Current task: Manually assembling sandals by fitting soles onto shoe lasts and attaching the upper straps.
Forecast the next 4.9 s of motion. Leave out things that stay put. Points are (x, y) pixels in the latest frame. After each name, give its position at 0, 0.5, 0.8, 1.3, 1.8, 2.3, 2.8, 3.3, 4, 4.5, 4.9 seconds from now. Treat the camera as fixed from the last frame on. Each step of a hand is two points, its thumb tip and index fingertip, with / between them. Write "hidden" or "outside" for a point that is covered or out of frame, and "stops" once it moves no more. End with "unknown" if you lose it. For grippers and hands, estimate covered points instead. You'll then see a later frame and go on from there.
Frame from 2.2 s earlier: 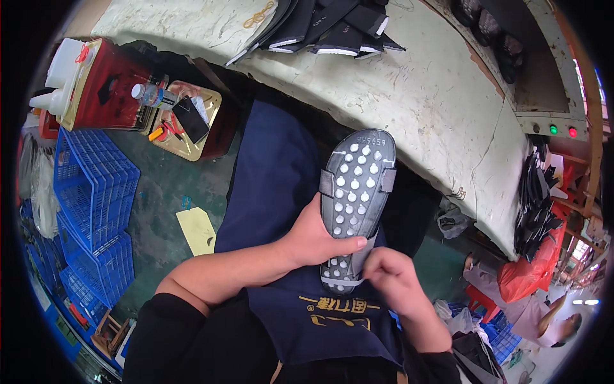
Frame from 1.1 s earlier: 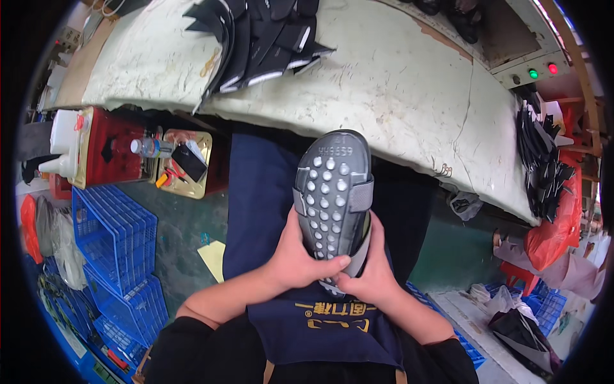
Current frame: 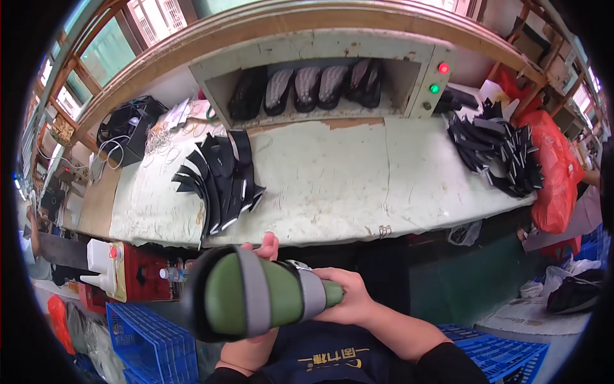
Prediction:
black sandal with two gray straps: (251, 296) (232, 273) (246, 281) (549, 325) hidden hidden hidden hidden hidden hidden hidden
green shoe last: (280, 294) (349, 175) (342, 185) (342, 185) (342, 185) (342, 185) (342, 185) (337, 220) (289, 287) (286, 308) (282, 302)
black studded sole: (366, 81) (366, 81) (366, 81) (366, 81) (366, 81) (371, 78) (268, 233) (291, 252) (292, 264) (297, 285) (291, 281)
left hand: (244, 346)/(229, 243) (195, 296)/(240, 238) (211, 298)/(251, 238) (301, 264)/(327, 238) (295, 297)/(304, 287) (306, 287)/(314, 276) (281, 247)/(269, 231) (296, 264)/(289, 252) (258, 277)/(298, 264) (251, 286)/(292, 278) (247, 293)/(278, 274)
right hand: (303, 317)/(303, 272) (363, 218)/(381, 203) (330, 259)/(372, 212) (524, 327)/(521, 318) (365, 132)/(378, 105) (378, 92)/(388, 79) (358, 249)/(378, 209) (355, 234)/(357, 225) (341, 342)/(345, 333) (355, 323)/(354, 313) (341, 350)/(343, 341)

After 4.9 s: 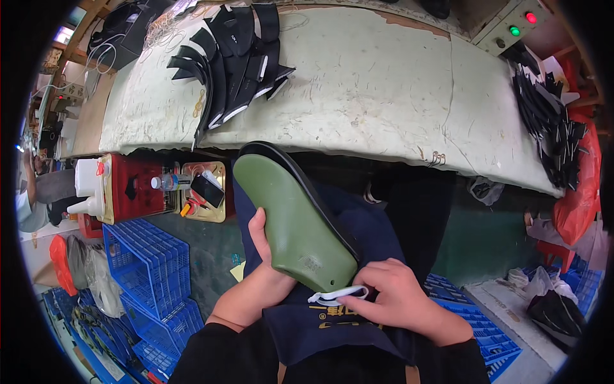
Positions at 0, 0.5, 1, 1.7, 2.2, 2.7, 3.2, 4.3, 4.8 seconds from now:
green shoe last: (295, 226) (289, 243) (296, 306) (299, 241) (308, 221) (346, 278) (317, 237) (314, 313) (320, 309)
black studded sole: (312, 200) (305, 214) (296, 238) (316, 212) (336, 190) (358, 147) (333, 189) (300, 252) (304, 244)
plain gray strap: hidden hidden hidden (554, 101) (545, 108) (279, 221) (312, 225) (317, 302) (315, 287)
left hand: (252, 210)/(296, 188) (257, 221)/(306, 207) (294, 257)/(313, 252) (263, 217)/(312, 217) (279, 206)/(319, 199) (346, 246)/(357, 201) (295, 225)/(334, 211) (315, 260)/(315, 263) (265, 268)/(332, 258)
right hand: (357, 301)/(362, 290) (359, 284)/(354, 268) (355, 278)/(368, 267) (530, 113)/(538, 108) (555, 106)/(553, 105) (291, 217)/(298, 194) (392, 232)/(386, 224) (328, 305)/(337, 298) (322, 279)/(331, 196)

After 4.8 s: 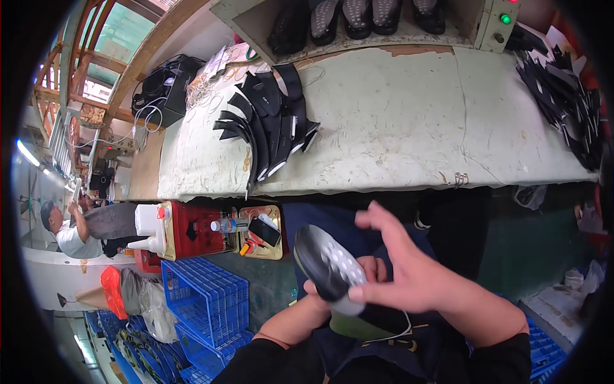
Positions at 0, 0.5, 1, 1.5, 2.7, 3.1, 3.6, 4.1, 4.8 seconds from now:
green shoe last: (355, 324) (375, 280) (412, 293) (422, 309) (391, 343) (392, 265) (341, 255) (364, 255) (348, 269)
black studded sole: (338, 269) (393, 226) (414, 219) (424, 263) (415, 315) (369, 219) (353, 217) (391, 251) (367, 254)
plain gray strap: (348, 304) (365, 261) (399, 263) (428, 288) (438, 347) (387, 242) (339, 231) (362, 227) (346, 250)
gray strap with buckle: hidden hidden hidden hidden hidden hidden (281, 92) (326, 215) (345, 302)
left hand: (309, 290)/(370, 282) (349, 252)/(395, 256) (409, 274)/(425, 254) (409, 287)/(397, 274) (437, 324)/(411, 297) (375, 263)/(410, 250) (312, 258)/(356, 249) (350, 264)/(377, 241) (342, 287)/(365, 240)
right hand: (355, 298)/(360, 229) (414, 206)/(426, 131) (384, 239)/(413, 219) (427, 246)/(453, 236) (438, 348)/(450, 312) (343, 197)/(344, 170) (296, 71)/(276, 73) (360, 227)/(361, 196) (384, 311)/(394, 308)

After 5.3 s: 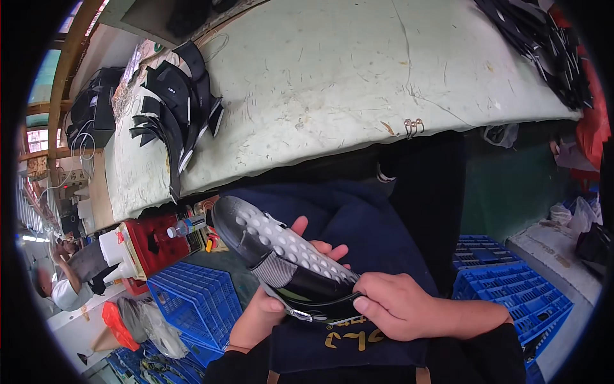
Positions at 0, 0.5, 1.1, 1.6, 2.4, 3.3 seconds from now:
green shoe last: (293, 296) (307, 310) (304, 304) (302, 297) (307, 299) (385, 255)
black studded sole: (286, 252) (284, 255) (290, 254) (293, 253) (293, 254) (358, 227)
plain gray strap: (273, 271) (279, 282) (266, 270) (268, 261) (285, 266) (379, 219)
gray strap with buckle: (305, 312) (307, 317) (305, 314) (305, 308) (304, 312) (428, 285)
left hand: (278, 310)/(301, 218) (283, 311)/(308, 224) (267, 286)/(314, 229) (261, 301)/(313, 227) (287, 285)/(309, 216) (336, 260)/(378, 209)
right hand: (352, 306)/(361, 302) (350, 304)/(364, 304) (365, 298)/(377, 298) (358, 303)/(366, 301) (320, 297)/(293, 220) (411, 256)/(436, 221)

